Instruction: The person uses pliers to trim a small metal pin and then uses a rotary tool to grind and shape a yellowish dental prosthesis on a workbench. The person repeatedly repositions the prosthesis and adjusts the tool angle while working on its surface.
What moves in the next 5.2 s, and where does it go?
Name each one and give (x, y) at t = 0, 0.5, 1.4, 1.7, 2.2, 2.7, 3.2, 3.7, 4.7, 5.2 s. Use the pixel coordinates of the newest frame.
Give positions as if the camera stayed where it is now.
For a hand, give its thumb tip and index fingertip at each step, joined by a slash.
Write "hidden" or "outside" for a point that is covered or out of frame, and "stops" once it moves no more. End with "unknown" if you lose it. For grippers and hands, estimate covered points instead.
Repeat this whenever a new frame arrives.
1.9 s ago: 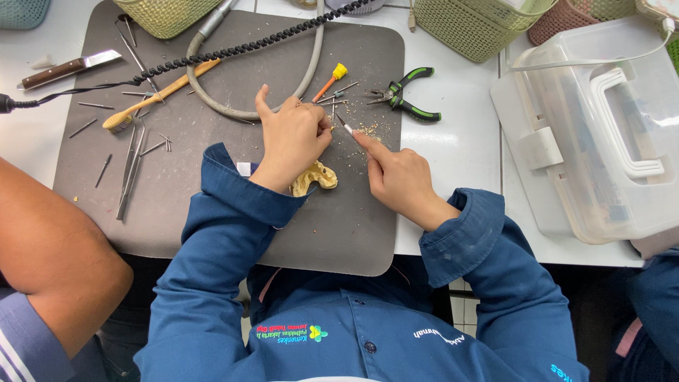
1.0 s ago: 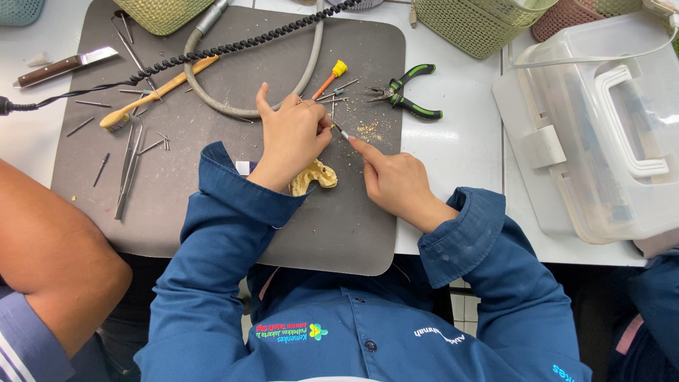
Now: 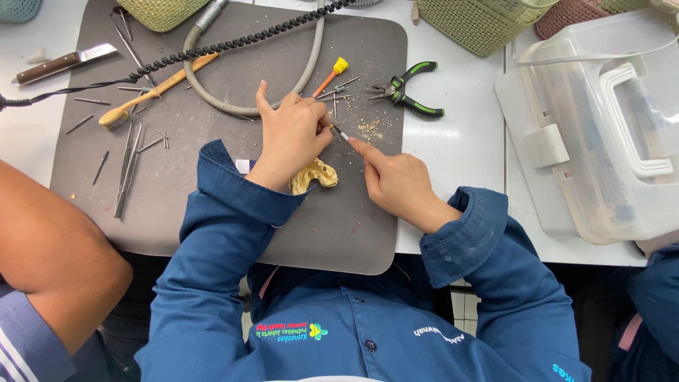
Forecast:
silver-handled scalpel: (348, 140) (348, 139) (346, 135) (363, 121) (368, 113) (370, 112) (372, 111) (387, 101) (401, 95) (367, 157)
small yellow tooth piece: (332, 126) (332, 126) (331, 125) (340, 118) (364, 137) (364, 133) (367, 134) (367, 131) (374, 149) (328, 94)
left hand: (324, 126)/(323, 129) (327, 127)/(324, 130) (324, 126)/(321, 130) (333, 124)/(330, 124) (357, 136)/(353, 135) (357, 133)/(358, 131) (361, 135)/(357, 134) (359, 133)/(359, 129) (369, 155)/(372, 148) (326, 103)/(329, 96)
right hand: (369, 164)/(351, 138) (368, 164)/(350, 137) (366, 155)/(347, 133) (375, 141)/(362, 111) (366, 143)/(364, 131) (369, 139)/(372, 136) (371, 140)/(373, 142) (393, 118)/(391, 120) (400, 121)/(393, 116) (359, 207)/(361, 182)

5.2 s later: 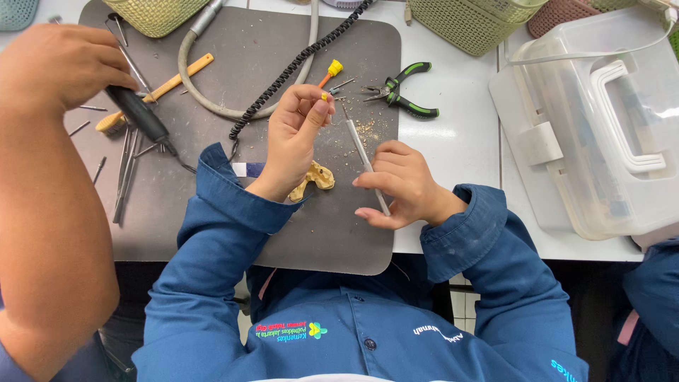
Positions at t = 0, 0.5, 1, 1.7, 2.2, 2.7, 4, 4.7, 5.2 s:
silver-handled scalpel: (364, 158) (361, 164) (367, 160) (389, 124) (399, 119) (380, 113) (350, 144) stops
small yellow tooth piece: (325, 97) (321, 96) (329, 98) (356, 112) (366, 129) (374, 144) (326, 128) stops
left hand: (322, 105)/(325, 98) (320, 104)/(323, 97) (327, 105)/(329, 96) (349, 116)/(348, 110) (377, 142)/(379, 133) (363, 143)/(367, 138) (321, 131)/(317, 132) stops
right hand: (358, 208)/(359, 183) (357, 215)/(360, 189) (364, 211)/(365, 186) (386, 152)/(378, 143) (390, 142)/(388, 141) (378, 148)/(377, 143) (367, 166)/(352, 143) (365, 170)/(349, 147) (358, 176)/(347, 147)

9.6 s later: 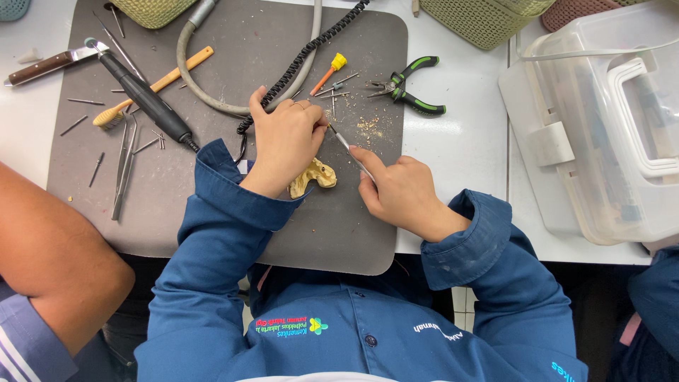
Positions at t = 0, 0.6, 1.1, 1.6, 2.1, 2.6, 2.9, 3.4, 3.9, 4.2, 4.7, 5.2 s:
silver-handled scalpel: (351, 152) (352, 153) (353, 153) (354, 151) (357, 151) (357, 150) (357, 150) (357, 151) (366, 134) (356, 147) stops
right hand: (364, 177)/(353, 149) (366, 177)/(355, 150) (367, 177)/(354, 149) (367, 176)/(356, 146) (367, 175)/(357, 144) (367, 174)/(358, 144) (367, 174)/(358, 144) (368, 174)/(358, 144) (378, 166)/(370, 130) (370, 174)/(359, 145) (367, 176)/(355, 148) (366, 176)/(353, 151)

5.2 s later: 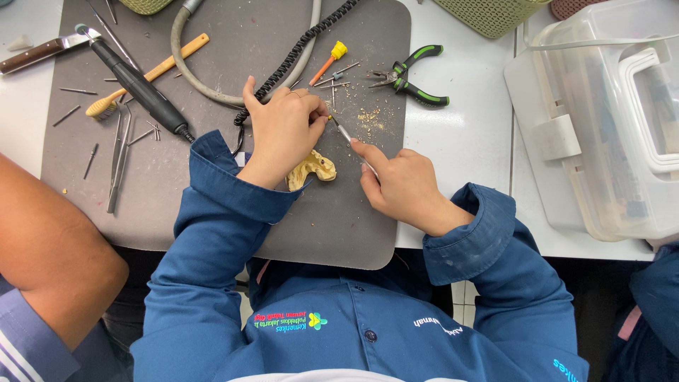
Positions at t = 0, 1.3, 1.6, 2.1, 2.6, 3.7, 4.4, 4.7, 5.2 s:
left hand: (320, 116)/(321, 119) (315, 114)/(316, 107) (317, 114)/(316, 111) (317, 104)/(315, 103) (318, 113)/(314, 112) (321, 120)/(318, 124) stops

